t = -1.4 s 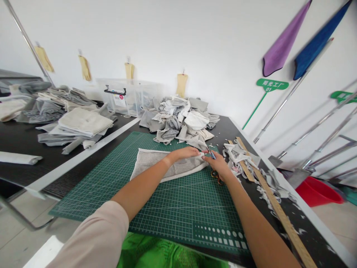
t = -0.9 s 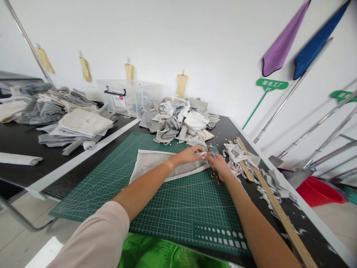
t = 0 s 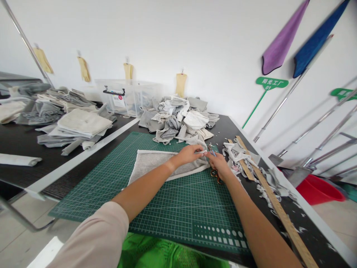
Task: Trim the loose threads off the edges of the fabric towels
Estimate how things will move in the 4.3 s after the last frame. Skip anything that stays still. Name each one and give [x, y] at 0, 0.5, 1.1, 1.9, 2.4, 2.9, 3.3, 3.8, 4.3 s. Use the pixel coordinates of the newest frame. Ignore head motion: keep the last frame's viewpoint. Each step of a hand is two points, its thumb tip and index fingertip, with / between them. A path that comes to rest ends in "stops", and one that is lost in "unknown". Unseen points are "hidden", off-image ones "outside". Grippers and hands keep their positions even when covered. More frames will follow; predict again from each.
left hand: [204, 155]/[204, 154] [203, 151]/[197, 158] [204, 155]/[205, 153] [203, 151]/[203, 155] [202, 150]/[202, 154] [202, 149]/[201, 154] [202, 150]/[202, 153] [203, 151]/[201, 154] [201, 148]/[202, 146]
right hand: [205, 153]/[208, 157] [204, 154]/[206, 153] [206, 154]/[208, 156] [205, 153]/[209, 158] [205, 153]/[208, 158] [210, 159]/[210, 156] [207, 153]/[205, 153] [205, 152]/[202, 156] [213, 147]/[210, 153]

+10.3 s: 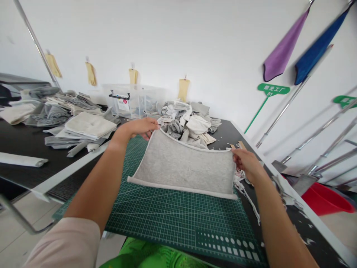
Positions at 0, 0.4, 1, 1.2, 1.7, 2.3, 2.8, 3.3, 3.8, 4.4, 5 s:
small grey fabric towel with curled edges: [189, 167] [181, 166] [177, 162] [176, 162] [171, 161] [171, 161] stops
left hand: [162, 130]/[159, 130] [157, 145]/[157, 144] [188, 178]/[191, 175] [189, 172]/[190, 171] [194, 164]/[195, 166] [195, 158]/[197, 160] [198, 157]/[200, 158] [200, 156]/[201, 158] [199, 158]/[202, 156] [203, 163]/[199, 162] [201, 160]/[199, 159]
right hand: [230, 149]/[235, 156] [215, 158]/[215, 158] [204, 174]/[207, 177] [204, 178]/[206, 179] [203, 166]/[206, 168] [208, 153]/[205, 156] [204, 154]/[204, 154] [202, 157]/[203, 155] [203, 157]/[203, 156] [206, 159]/[202, 157] [207, 158]/[204, 156]

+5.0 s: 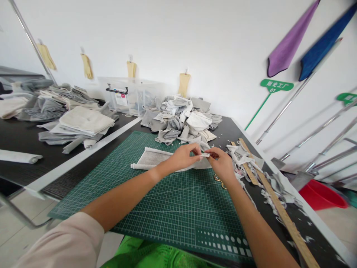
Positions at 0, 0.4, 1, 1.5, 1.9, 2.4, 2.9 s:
small grey fabric towel with curled edges: [168, 159] [168, 159] [176, 163] [179, 162] [183, 158] [191, 155] [192, 152]
left hand: [203, 158]/[201, 157] [200, 153]/[197, 152] [200, 151]/[199, 152] [201, 154]/[194, 155] [197, 152]/[185, 151] [183, 145]/[181, 150] [176, 140]/[172, 141]
right hand: [209, 156]/[205, 153] [202, 154]/[201, 152] [208, 151]/[205, 150] [215, 147]/[212, 147] [221, 145]/[219, 146] [234, 143]/[232, 144] [246, 143]/[245, 144]

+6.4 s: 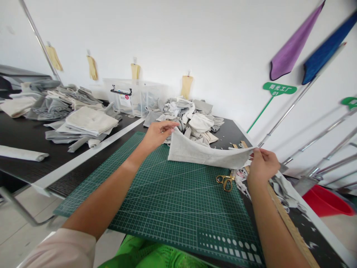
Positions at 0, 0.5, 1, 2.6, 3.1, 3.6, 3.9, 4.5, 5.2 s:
small grey fabric towel with curled edges: [208, 155] [203, 149] [189, 167] [82, 107] [84, 120] [88, 123] [89, 124] [95, 131] [95, 131]
large light grey fabric towel: hidden hidden [201, 145] [201, 145] [201, 145] [201, 145] [201, 145] [202, 146] [200, 137]
left hand: [176, 130]/[179, 125] [162, 119]/[167, 115] [156, 147]/[159, 147] [73, 107]/[65, 96] [103, 126]/[95, 120] unknown
right hand: [257, 149]/[257, 149] [250, 143]/[251, 143] [223, 156]/[224, 157] [221, 158]/[220, 158] [218, 158]/[217, 158] [215, 159]/[214, 159] [215, 159]/[213, 158] [210, 151]/[214, 150] [222, 130]/[223, 132]

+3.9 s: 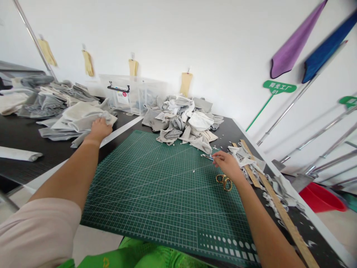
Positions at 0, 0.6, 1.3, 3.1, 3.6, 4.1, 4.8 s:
small grey fabric towel with curled edges: [85, 123] [91, 129] stops
large light grey fabric towel: [201, 144] [202, 145] [200, 136] [269, 200] [237, 167] [194, 190] [198, 193]
left hand: [112, 127]/[109, 124] [134, 123]/[137, 117] [170, 143]/[177, 142] [194, 164]/[194, 163] [160, 126]/[162, 124] [159, 159]/[154, 160] [176, 161]/[176, 161]
right hand: [215, 158]/[213, 157] [210, 150]/[214, 149] [224, 129]/[224, 131] unknown

